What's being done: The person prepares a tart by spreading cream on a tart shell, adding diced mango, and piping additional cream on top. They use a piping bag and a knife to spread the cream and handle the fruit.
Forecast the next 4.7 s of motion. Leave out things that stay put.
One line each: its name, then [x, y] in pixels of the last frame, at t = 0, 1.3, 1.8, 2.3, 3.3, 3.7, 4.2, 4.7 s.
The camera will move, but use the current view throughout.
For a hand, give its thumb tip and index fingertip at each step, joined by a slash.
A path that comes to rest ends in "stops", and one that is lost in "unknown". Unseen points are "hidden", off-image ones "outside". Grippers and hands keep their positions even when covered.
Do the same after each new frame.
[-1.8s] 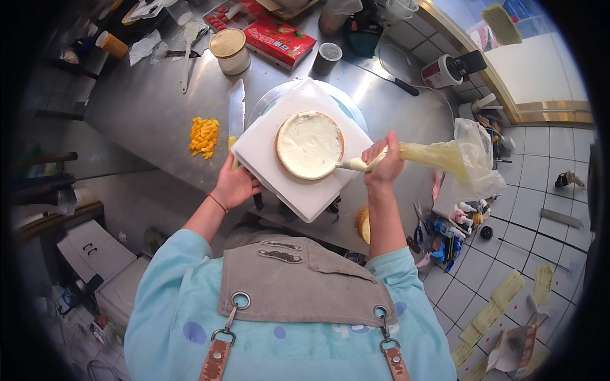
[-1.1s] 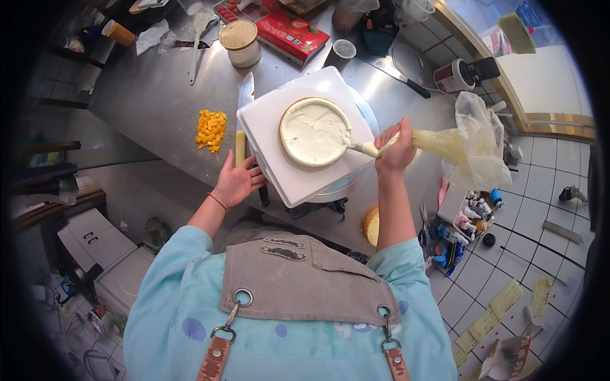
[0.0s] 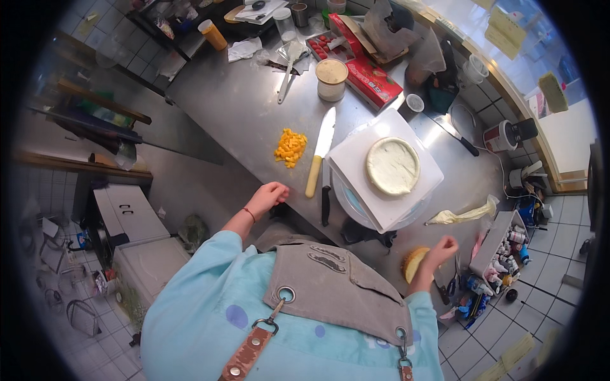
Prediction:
diced mango: [290, 147] [297, 160] [274, 199] [336, 168] [296, 137] [275, 202] [274, 205] [271, 198]
left hand: [285, 186]/[289, 192] [287, 197]/[298, 211] [283, 195]/[293, 210] [349, 151]/[362, 170] [276, 205]/[286, 216] [282, 196]/[293, 208] [281, 193]/[290, 208] [276, 196]/[286, 207]
right hand: [441, 234]/[443, 235] [294, 170]/[298, 163] [263, 202]/[263, 196] [324, 163]/[325, 149] [282, 143]/[288, 125] [268, 199]/[266, 192] [297, 157]/[297, 154] [258, 195]/[259, 190]

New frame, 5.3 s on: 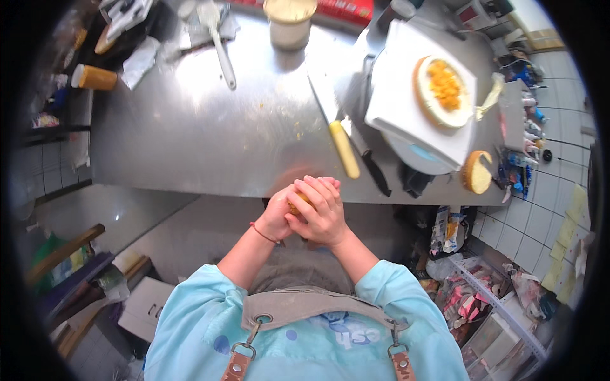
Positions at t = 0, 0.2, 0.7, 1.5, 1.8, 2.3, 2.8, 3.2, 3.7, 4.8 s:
diced mango: [299, 204] [365, 171] [431, 76] [444, 87] [435, 85] [434, 84] [430, 90] [436, 77] [438, 77] [437, 83]
left hand: [303, 179]/[329, 179] [373, 143]/[408, 152] [426, 59]/[442, 75] [443, 60]/[441, 64] [433, 91]/[437, 69] [432, 88]/[429, 73] [423, 72]/[421, 69] [417, 107]/[429, 101] [422, 95]/[421, 88] [432, 89]/[433, 83]
right hand: [288, 211]/[288, 194] [355, 181]/[363, 158] [440, 74]/[430, 66] [443, 80]/[442, 74] [435, 88]/[435, 76] [431, 82]/[433, 70] [436, 72]/[433, 63] [445, 120]/[438, 101] [443, 99]/[440, 87] [440, 106]/[445, 103]

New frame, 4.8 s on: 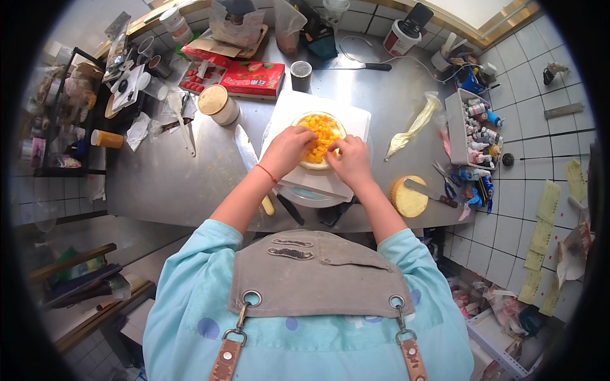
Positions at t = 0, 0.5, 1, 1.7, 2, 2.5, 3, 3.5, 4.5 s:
left hand: [311, 144]/[313, 139] [308, 154]/[309, 145] [308, 127]/[306, 123] [312, 169]/[315, 162] [314, 172]/[314, 166] [295, 147]/[298, 142] [300, 150]/[304, 144] [310, 158]/[315, 149] [300, 130]/[300, 126]
right hand: [328, 155]/[332, 151] [324, 139]/[322, 134] [331, 125]/[326, 121] [337, 148]/[340, 147] [329, 161]/[332, 160] [311, 142]/[313, 135] [328, 142]/[328, 136] [339, 152]/[340, 147] [333, 130]/[337, 128]

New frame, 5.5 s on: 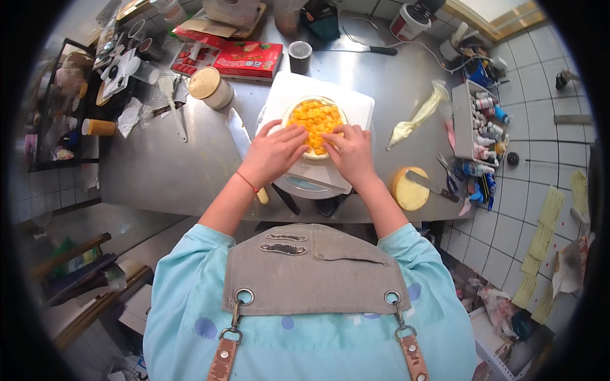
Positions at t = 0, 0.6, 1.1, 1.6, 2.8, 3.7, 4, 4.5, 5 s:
dark grey cloth: [329, 206] [335, 199] [289, 234] [187, 226] [198, 219] [171, 195] [182, 183] [222, 133] [246, 166]
yellow-handled knife: [242, 145] [242, 145] [242, 145] [242, 145] [201, 223] [324, 207] [317, 200] stops
long serrated knife with black handle: [280, 192] [280, 192] [280, 192] [280, 192] [280, 192] [280, 192] [280, 192] [270, 178] [268, 210]
left hand: [301, 148]/[306, 133] [206, 175]/[233, 153] [261, 239]/[271, 237] [173, 228]/[181, 212] [202, 218]/[200, 208] [167, 189]/[163, 186] [175, 178]/[180, 168] [237, 139]/[233, 123] [247, 190]/[254, 171]
right hand: [328, 144]/[326, 137] [352, 183]/[356, 176] [257, 249]/[259, 241] [176, 241]/[170, 219] [226, 234]/[229, 228] [348, 228]/[346, 216] [308, 207]/[312, 191] [303, 212]/[307, 200] [303, 242]/[305, 233]

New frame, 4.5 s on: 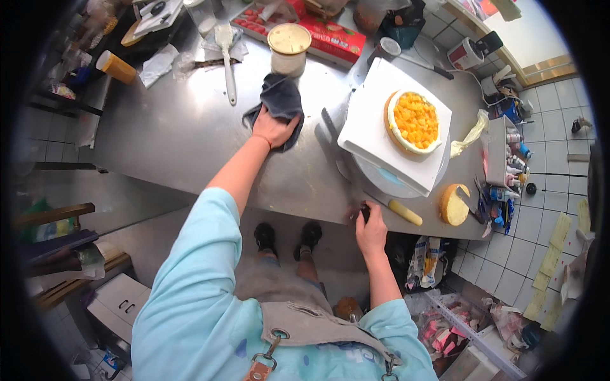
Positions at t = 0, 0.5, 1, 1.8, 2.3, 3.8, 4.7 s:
dark grey cloth: [278, 107] [296, 152] [264, 177] [322, 217] [310, 199] [136, 373] [116, 362]
long serrated knife with black handle: [347, 166] [338, 202] [336, 221] [357, 236] [355, 223] hidden hidden
left hand: [299, 117]/[295, 99] [300, 177]/[311, 158] [262, 204]/[275, 177] [325, 221]/[332, 212] [302, 207]/[310, 196] outside/[127, 368] [121, 369]/[116, 363]
right hand: [361, 214]/[369, 201] [355, 248]/[363, 237] [355, 266]/[363, 255] [371, 273]/[380, 263] [360, 261]/[371, 247] [155, 282]/[151, 279] [115, 350]/[118, 357]

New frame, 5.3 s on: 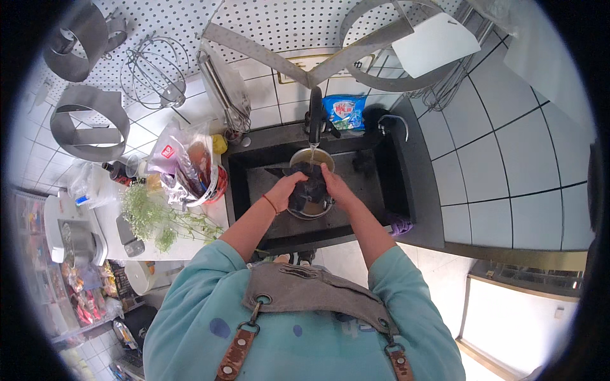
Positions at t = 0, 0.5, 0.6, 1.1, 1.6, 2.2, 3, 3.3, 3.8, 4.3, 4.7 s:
dark grey cloth: [307, 186] [302, 181] [297, 181] [321, 195] [310, 189] [311, 203] [313, 199] [309, 193] [314, 197] [309, 192] [311, 200]
right hand: [319, 168]/[315, 172] [299, 176]/[305, 173] [294, 179]/[305, 176] [313, 177]/[323, 180] [312, 182]/[319, 176] [304, 184]/[312, 184] [309, 177]/[315, 180] [304, 188]/[312, 183] [316, 184]/[313, 188] [308, 199]/[307, 188] [314, 184]/[314, 185]

